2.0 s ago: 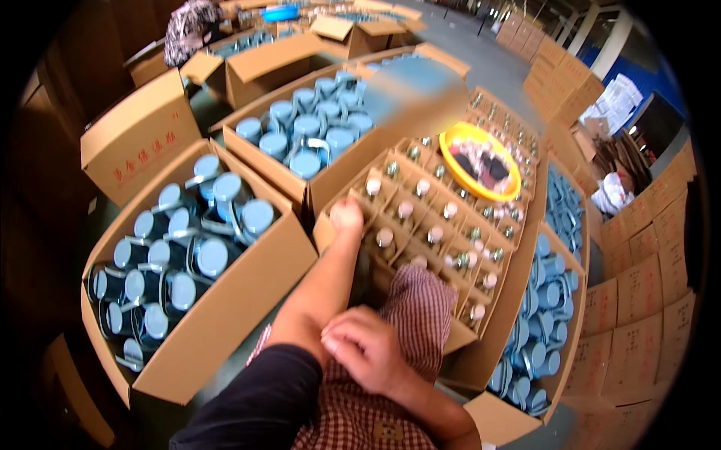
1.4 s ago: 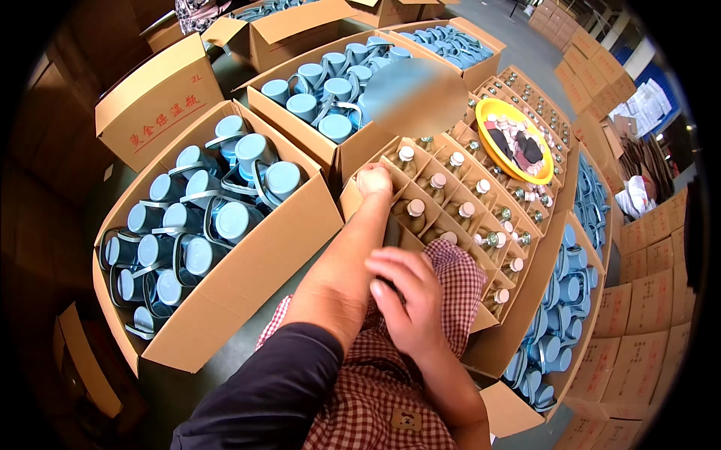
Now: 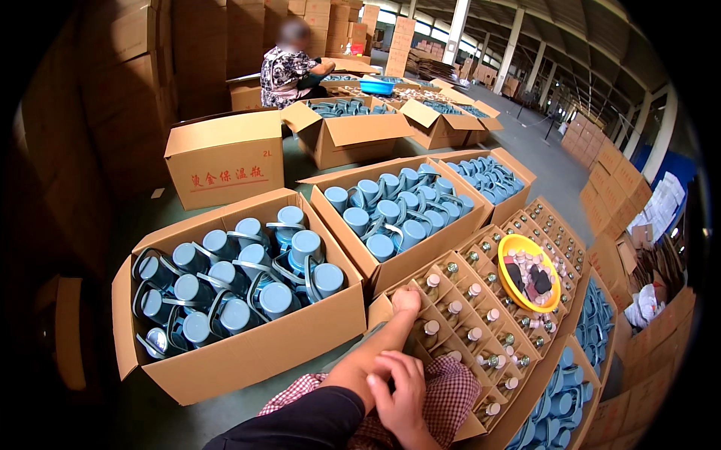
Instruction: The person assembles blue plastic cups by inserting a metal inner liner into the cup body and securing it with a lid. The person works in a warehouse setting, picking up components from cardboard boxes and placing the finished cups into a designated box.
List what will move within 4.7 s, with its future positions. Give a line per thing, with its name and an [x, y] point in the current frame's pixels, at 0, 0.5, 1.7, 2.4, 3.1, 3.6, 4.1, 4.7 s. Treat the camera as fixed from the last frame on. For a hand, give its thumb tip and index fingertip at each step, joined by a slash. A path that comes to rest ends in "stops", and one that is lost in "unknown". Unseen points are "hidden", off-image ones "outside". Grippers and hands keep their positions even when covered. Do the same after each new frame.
small white cap: hidden hidden hidden hidden hidden [497, 374] [483, 359] [486, 330]
left hand: [414, 288]/[413, 290] [410, 289]/[413, 290] [415, 290]/[417, 291] [415, 290]/[418, 292] [420, 294]/[423, 294] [423, 297]/[425, 295] [433, 321]/[438, 319] [474, 342]/[475, 338]
right hand: [374, 375]/[382, 364] [383, 373]/[388, 364] [391, 381]/[384, 356] [361, 384]/[356, 356] [302, 419]/[285, 360] [309, 417]/[295, 371] [476, 368]/[478, 368] [471, 351]/[480, 340]

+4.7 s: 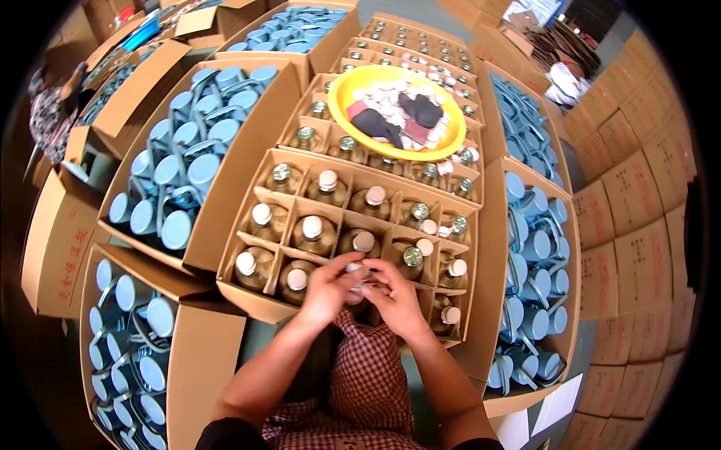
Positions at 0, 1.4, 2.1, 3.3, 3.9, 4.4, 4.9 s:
blue plastic thermos body: [500, 372] [500, 372] [500, 372] [500, 372] [498, 364] [499, 353] [481, 392]
left hand: [359, 271]/[361, 257] [286, 174]/[280, 163] [420, 264]/[418, 250] [407, 273]/[424, 249] outside unknown
right hand: [363, 288]/[366, 263] [401, 211]/[406, 206] [433, 233]/[436, 225] [436, 225]/[455, 205] [497, 375]/[499, 369] [473, 364]/[494, 350] [453, 407]/[464, 398]

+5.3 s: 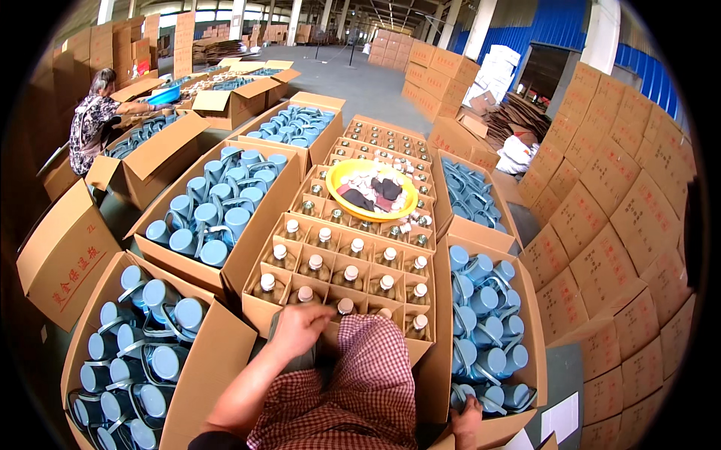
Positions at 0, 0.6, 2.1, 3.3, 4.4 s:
blue plastic thermos body: [462, 397] [513, 376] [335, 333] [309, 323] [338, 315]
grey round thermos base lid: hidden [457, 393] [343, 261] [284, 216] [277, 179]
silver thermos inner liner: [383, 316] [383, 316] [383, 316] [383, 316] [348, 189]
left hand: [322, 317]/[331, 312] [319, 336]/[322, 332] [319, 300]/[329, 298] [257, 196]/[261, 192] [309, 164]/[341, 162]
right hand: [452, 413]/[469, 396] [569, 361]/[572, 365] [327, 247]/[324, 248] [369, 235]/[363, 234] [367, 262]/[339, 224]

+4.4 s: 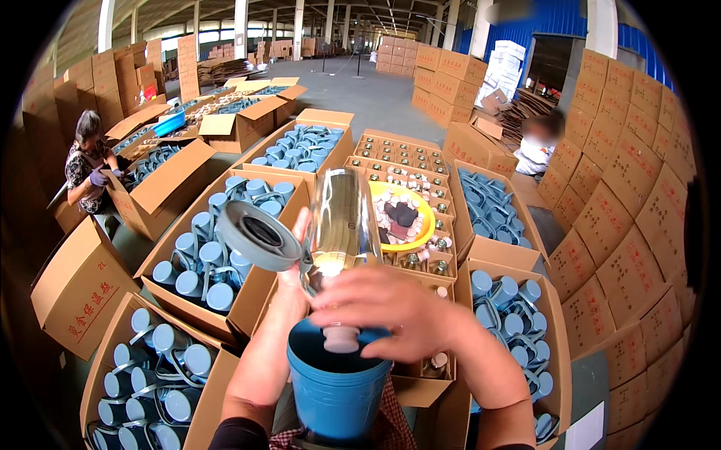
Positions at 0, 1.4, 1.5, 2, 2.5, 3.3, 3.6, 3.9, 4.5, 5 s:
blue plastic thermos body: [339, 380] [346, 390] [348, 390] [352, 394] [328, 392] [332, 384] [331, 382] [320, 385] [327, 376] [361, 413]
grey round thermos base lid: [260, 235] [353, 330] [356, 331] [354, 337] [327, 326] [336, 318] [369, 327] [362, 329] [356, 330] [376, 376]
left hand: [294, 215]/[334, 205] [338, 370]/[345, 333] [341, 366]/[351, 333] [344, 387]/[345, 341] [331, 359]/[322, 328] [379, 332]/[365, 324] [354, 337]/[351, 332] [351, 344]/[352, 335] [341, 344]/[335, 338] [386, 346]/[396, 350]
right hand: [363, 339]/[323, 307] [394, 290]/[377, 313] [401, 299]/[385, 319] [378, 353]/[383, 337] [340, 312]/[349, 322] [402, 297]/[352, 294] [408, 292]/[365, 293] [417, 299]/[358, 310] [385, 312]/[350, 322] [397, 381]/[373, 378]

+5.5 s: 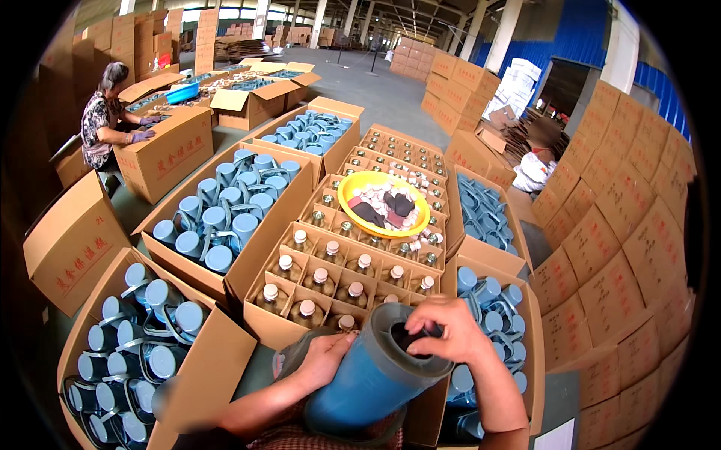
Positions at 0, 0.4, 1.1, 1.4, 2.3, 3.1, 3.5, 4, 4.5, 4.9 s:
blue plastic thermos body: [366, 382] [354, 353] [483, 395] [535, 410] [458, 421] stops
grey round thermos base lid: [408, 340] [372, 283] [470, 336] [469, 401] hidden hidden hidden hidden hidden hidden
blue plastic thermos body: [481, 426] [481, 426] [481, 426] [481, 426] [482, 425] [535, 412] [368, 297] [368, 355] [314, 335] [348, 327]
grey round thermos base lid: hidden hidden hidden hidden hidden [480, 393] [301, 230] [407, 304] [314, 280] [366, 274]
left hand: [352, 336]/[360, 341] [314, 359]/[316, 361] [390, 338]/[398, 350] [393, 357]/[397, 363] [346, 354]/[350, 359] [379, 361]/[385, 364] [356, 292]/[371, 287] [353, 329]/[361, 337] [278, 246]/[324, 239] [341, 278]/[353, 266]
right hand: [419, 337]/[420, 321] [387, 367]/[397, 334] [477, 399]/[473, 398] [581, 419]/[579, 399] [486, 426]/[499, 409] [598, 418]/[604, 409] [471, 382]/[474, 369] [448, 346]/[447, 330] [333, 294]/[320, 260] [421, 252]/[391, 238]

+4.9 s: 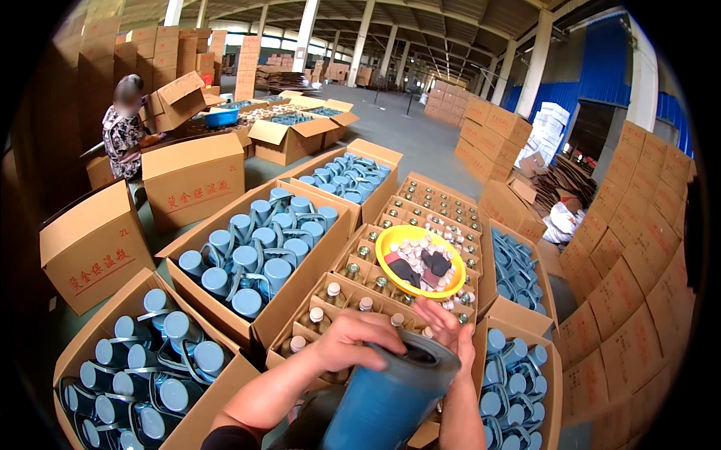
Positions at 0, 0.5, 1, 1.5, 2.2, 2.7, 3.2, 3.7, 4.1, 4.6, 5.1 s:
blue plastic thermos body: [385, 399] [383, 402] [374, 405] [379, 405] [387, 420] [390, 419] [391, 420] [393, 416] [388, 428] [369, 430] [353, 419]
grey round thermos base lid: [412, 353] [418, 334] [389, 316] [348, 249] [373, 293] [413, 348] [420, 363] [416, 364] [414, 379] [390, 367] [376, 355]
silver thermos inner liner: hidden [440, 406] [463, 387] [443, 286] [414, 393] [434, 380] hidden hidden hidden hidden hidden
left hand: [387, 356]/[400, 343] [415, 341]/[419, 317] [379, 327]/[398, 339] [395, 245]/[424, 251] [356, 282]/[384, 291] [396, 400]/[397, 337] [398, 391]/[412, 365] [399, 380]/[406, 361] [388, 417]/[400, 384] [381, 403]/[383, 370] [364, 383]/[367, 351]
right hand: [466, 327]/[436, 309] [435, 410]/[439, 397] [475, 380]/[489, 352] [459, 344]/[458, 300] [420, 400]/[409, 377] [473, 343]/[453, 324] [469, 362]/[442, 359] [464, 370]/[446, 368] [464, 388]/[445, 378] [405, 370]/[418, 373] [415, 331]/[398, 349]

